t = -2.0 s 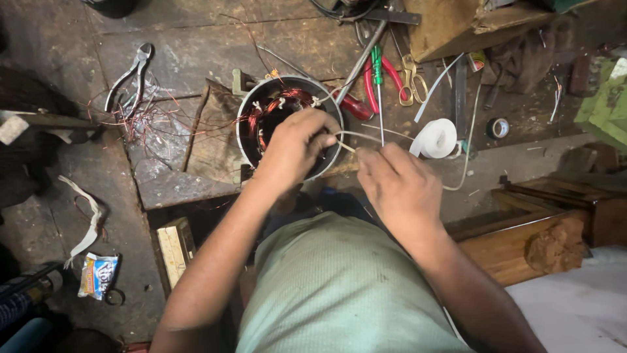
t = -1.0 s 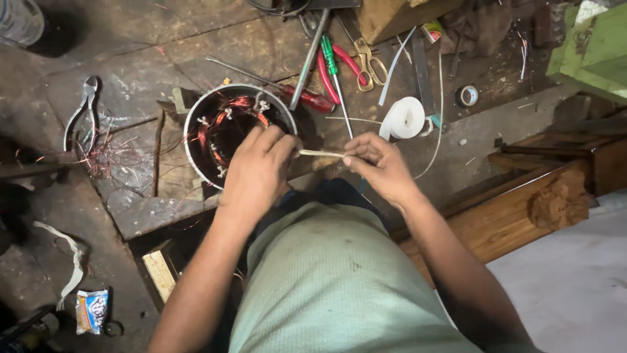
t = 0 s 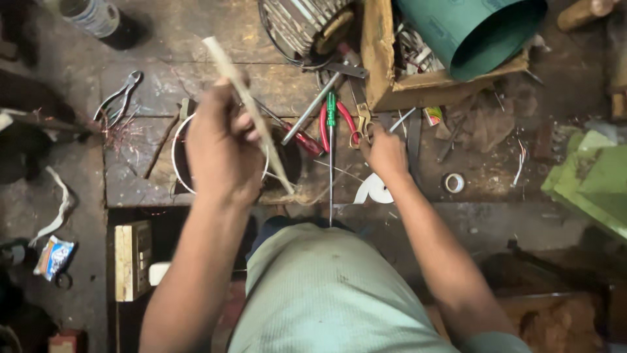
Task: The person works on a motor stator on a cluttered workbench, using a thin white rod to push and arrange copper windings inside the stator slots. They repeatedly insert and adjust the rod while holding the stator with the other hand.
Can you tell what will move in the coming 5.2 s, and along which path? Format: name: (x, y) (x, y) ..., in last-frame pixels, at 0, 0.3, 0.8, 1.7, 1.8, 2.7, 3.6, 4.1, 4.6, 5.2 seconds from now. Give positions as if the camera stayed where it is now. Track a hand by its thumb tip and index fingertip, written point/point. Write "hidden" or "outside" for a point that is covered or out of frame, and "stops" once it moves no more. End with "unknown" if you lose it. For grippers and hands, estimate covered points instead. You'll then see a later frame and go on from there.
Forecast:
brass-handled scissors: (363, 120) (383, 157) (381, 186) (372, 154) (369, 155) (358, 109) stops
long white insulation sleeve: (257, 118) (376, 160) (394, 209) (409, 84) stops
short white insulation sleeve: hidden hidden hidden hidden (346, 195) (398, 164) (456, 127) (448, 157) (429, 161) (388, 139)
left hand: (233, 83)/(245, 80) (320, 93)/(310, 87) (343, 125)/(334, 112) (342, 114)/(334, 112) (343, 114)/(336, 110) (334, 215)/(340, 197) (366, 221)/(372, 208) (353, 205)/(364, 175) (347, 207)/(352, 179) (305, 178)/(308, 157)
right hand: (351, 130)/(363, 123) (371, 153)/(367, 154) (391, 210)/(383, 217) (379, 161)/(371, 181) (373, 162)/(367, 179) (387, 196)/(378, 194) (435, 149)/(423, 150) (410, 178)/(408, 167) (385, 180)/(387, 171) (353, 160)/(349, 149)

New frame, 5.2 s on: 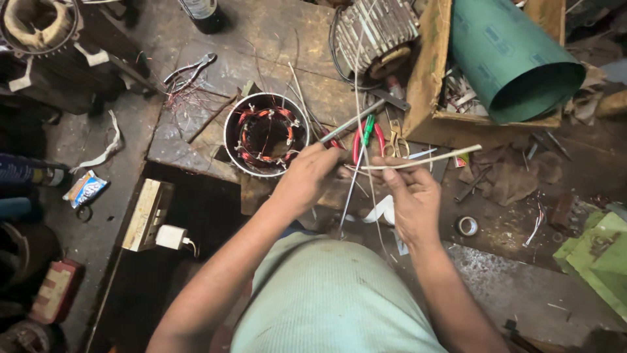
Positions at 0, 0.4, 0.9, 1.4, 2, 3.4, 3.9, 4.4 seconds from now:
long white insulation sleeve: (359, 123) (359, 123) (422, 82) (353, 65) (379, 71) (360, 57) (340, 54) (315, 63)
short white insulation sleeve: (421, 161) (400, 163) (390, 162) (376, 153) (351, 147) (327, 136) (330, 145) (329, 159)
left hand: (337, 178)/(345, 159) (342, 177)/(344, 157) (332, 162)/(334, 155) (298, 163)/(311, 144) (304, 167)/(309, 142) (298, 154)/(305, 144) (311, 162)/(305, 151) (309, 167)/(309, 154)
right hand: (384, 173)/(383, 163) (353, 192)/(346, 187) (412, 170)/(414, 147) (353, 158)/(353, 152) (379, 146)/(376, 136) (377, 108)/(375, 120) (383, 129)/(379, 141) (379, 161)/(373, 170)

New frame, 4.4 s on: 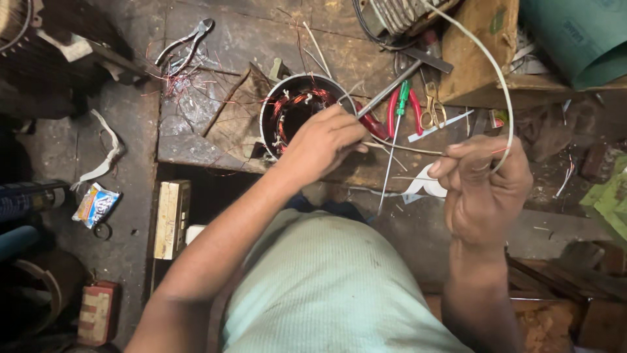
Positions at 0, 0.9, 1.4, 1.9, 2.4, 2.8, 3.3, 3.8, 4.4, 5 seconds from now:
long white insulation sleeve: (498, 74) (351, 117) (352, 91) (358, 97) (346, 95) (352, 103) (371, 85) (405, 92) (415, 91) (392, 100)
short white insulation sleeve: (397, 147) (331, 146) (323, 142) (319, 128) (322, 127) (315, 114) (337, 136) (329, 158) (354, 151) (355, 157)
left hand: (362, 152)/(361, 138) (352, 184)/(342, 175) (324, 164)/(324, 160) (327, 163)/(326, 152) (328, 167)/(329, 159) (323, 165)/(329, 154) (321, 153)/(328, 140) (318, 170)/(332, 145) (320, 153)/(330, 147) (320, 166)/(334, 142)
right hand: (483, 157)/(462, 161) (374, 182)/(380, 179) (393, 153)/(395, 153) (378, 166)/(379, 165) (354, 164)/(355, 160) (342, 160)/(341, 148) (379, 154)/(380, 149) (395, 141)/(392, 144) (409, 144)/(411, 150) (396, 172)/(393, 177)

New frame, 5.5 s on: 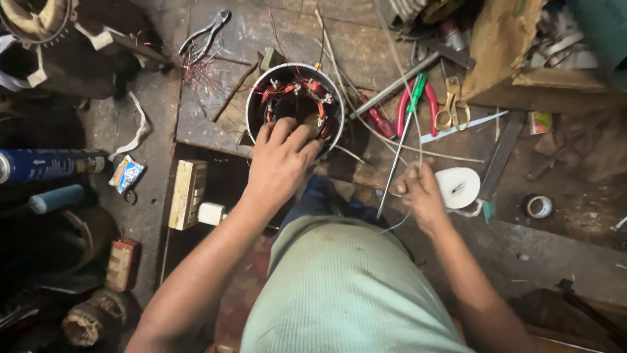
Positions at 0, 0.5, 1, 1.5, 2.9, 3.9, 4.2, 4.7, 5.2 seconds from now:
brass-handled scissors: (453, 101) (453, 101) (453, 101) (453, 101) (453, 101) (453, 101) (453, 101) (453, 101) (457, 149)
long white insulation sleeve: (404, 78) (419, 149) (380, 167) hidden (184, 66) stops
medium white insulation sleeve: (370, 130) (370, 130) (370, 130) (370, 130) (363, 125) (414, 163) (403, 184) (480, 121) (471, 99)
left hand: (312, 160)/(317, 143) (398, 200)/(397, 167) (374, 133)/(390, 133) outside (332, 90)/(330, 75) (344, 130)/(374, 113) (371, 188)/(391, 170) (447, 128)/(448, 120) (447, 108)/(440, 106)
right hand: (408, 163)/(405, 167) (454, 210)/(442, 200) (488, 234)/(481, 223) (412, 154)/(421, 129) (359, 143)/(360, 127) (426, 180)/(432, 171) (406, 191)/(412, 182) (431, 159)/(450, 134) (441, 134)/(432, 140)

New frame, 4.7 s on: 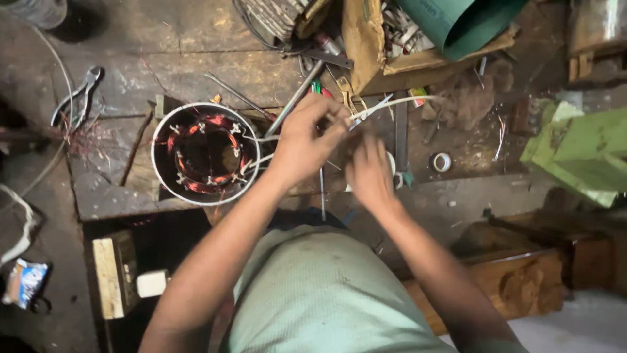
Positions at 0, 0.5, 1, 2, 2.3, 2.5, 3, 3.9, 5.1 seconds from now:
brass-handled scissors: (350, 98) (358, 139) (359, 168) (356, 129) stops
medium white insulation sleeve: (367, 111) (351, 92) (350, 98) (368, 116) (497, 74) (492, 58) (471, 18) (428, 48) (338, 89)
left hand: (343, 125)/(341, 118) (338, 107)/(333, 107) (341, 121)/(328, 115) (389, 220)/(405, 206) (336, 111)/(321, 78) (333, 126)/(347, 89) (332, 138)/(352, 103) (291, 127)/(297, 97) (267, 123)/(253, 106)
right hand: (342, 154)/(348, 128) (342, 130)/(337, 138) (356, 184)/(357, 189) (390, 171)/(375, 166) (438, 131)/(430, 125) (404, 109)/(413, 91) (374, 100)/(385, 82) (335, 106)/(339, 94) (264, 114)/(275, 114)

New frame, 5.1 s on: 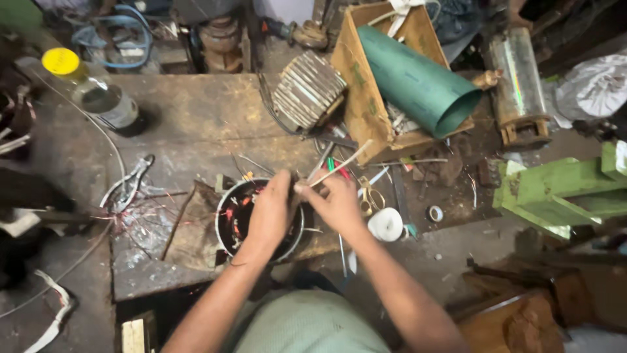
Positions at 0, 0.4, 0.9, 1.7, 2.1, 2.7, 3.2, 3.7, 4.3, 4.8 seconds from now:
medium white insulation sleeve: (341, 165) (347, 184) (338, 193) (296, 193) (296, 204) (307, 182) (303, 162) (300, 170) (282, 187) (282, 195)
left hand: (303, 195)/(291, 182) (332, 200)/(323, 184) (323, 199)/(319, 192) (268, 199)/(265, 177) (343, 241)/(347, 250) (326, 243)/(318, 248) (307, 265)/(306, 278) (318, 257)/(317, 250) (319, 227)/(329, 232) (332, 251)/(328, 249)
right hand: (300, 188)/(307, 188) (368, 172)/(362, 172) (353, 180)/(355, 175) (336, 214)/(308, 219) (328, 233)/(298, 225) (344, 214)/(329, 210) (337, 178)/(321, 182) (337, 192)/(311, 198) (309, 211)/(289, 215) (307, 217)/(290, 218)

